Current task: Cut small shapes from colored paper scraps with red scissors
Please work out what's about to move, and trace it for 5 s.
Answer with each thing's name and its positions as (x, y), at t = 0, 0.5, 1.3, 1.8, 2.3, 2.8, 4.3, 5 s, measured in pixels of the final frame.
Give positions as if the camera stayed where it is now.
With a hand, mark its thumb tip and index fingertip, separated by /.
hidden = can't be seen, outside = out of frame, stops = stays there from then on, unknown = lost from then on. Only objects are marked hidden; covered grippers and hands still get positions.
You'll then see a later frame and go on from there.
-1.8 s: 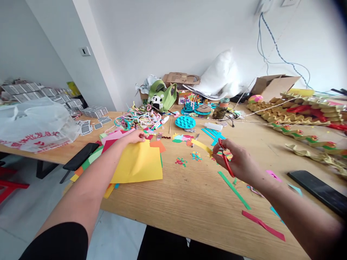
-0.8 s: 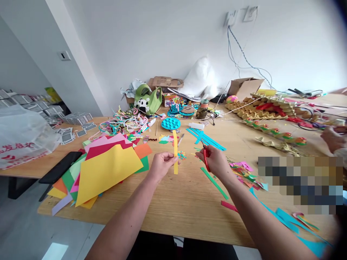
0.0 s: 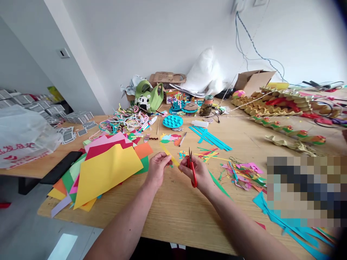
red-handled scissors: (192, 168) (194, 168) (187, 173) (192, 170) (185, 178) stops
yellow paper strip: (171, 158) (172, 158) (165, 156) (170, 159) (164, 157) stops
left hand: (172, 156)/(170, 158) (177, 160)/(174, 163) (174, 157)/(172, 159) (178, 162)/(177, 164) (172, 158)/(171, 160) (173, 159)/(173, 161) (176, 160)/(174, 162) (176, 160)/(174, 162)
right hand: (177, 166)/(183, 166) (178, 165)/(183, 165) (175, 169)/(179, 177) (179, 165)/(181, 171) (173, 172)/(177, 185) stops

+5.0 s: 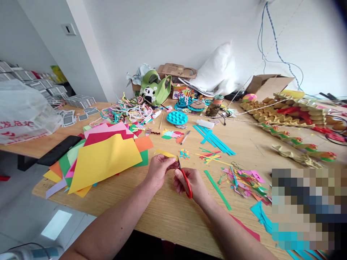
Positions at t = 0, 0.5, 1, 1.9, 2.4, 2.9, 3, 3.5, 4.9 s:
yellow paper strip: (167, 154) (166, 154) (167, 154) (168, 155) (170, 156) (173, 157) (173, 157) (174, 156) (178, 154)

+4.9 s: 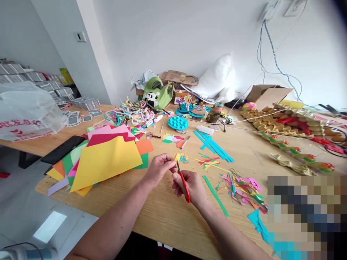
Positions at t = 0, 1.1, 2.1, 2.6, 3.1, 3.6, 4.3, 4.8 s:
yellow paper strip: (177, 157) (179, 159) (179, 159) (180, 160) (182, 161) (182, 163) (183, 165) (184, 167)

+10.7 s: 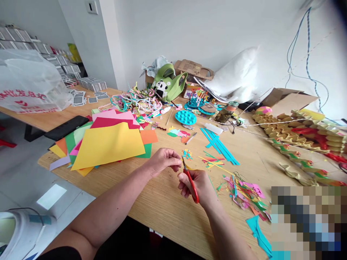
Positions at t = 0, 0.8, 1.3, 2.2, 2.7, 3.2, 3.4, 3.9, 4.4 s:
yellow paper strip: (189, 168) (190, 169) (191, 168) (186, 166) (187, 165) (183, 161) stops

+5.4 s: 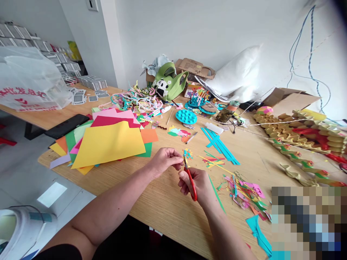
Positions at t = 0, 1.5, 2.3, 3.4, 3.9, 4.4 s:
red-handled scissors: (190, 178) (191, 179) (191, 179) (190, 179) (201, 173) (198, 173)
right hand: (177, 173)/(182, 182) (176, 173)/(182, 183) (176, 174)/(183, 184) (177, 173)/(183, 184) (188, 163)/(186, 167) (186, 166)/(186, 169)

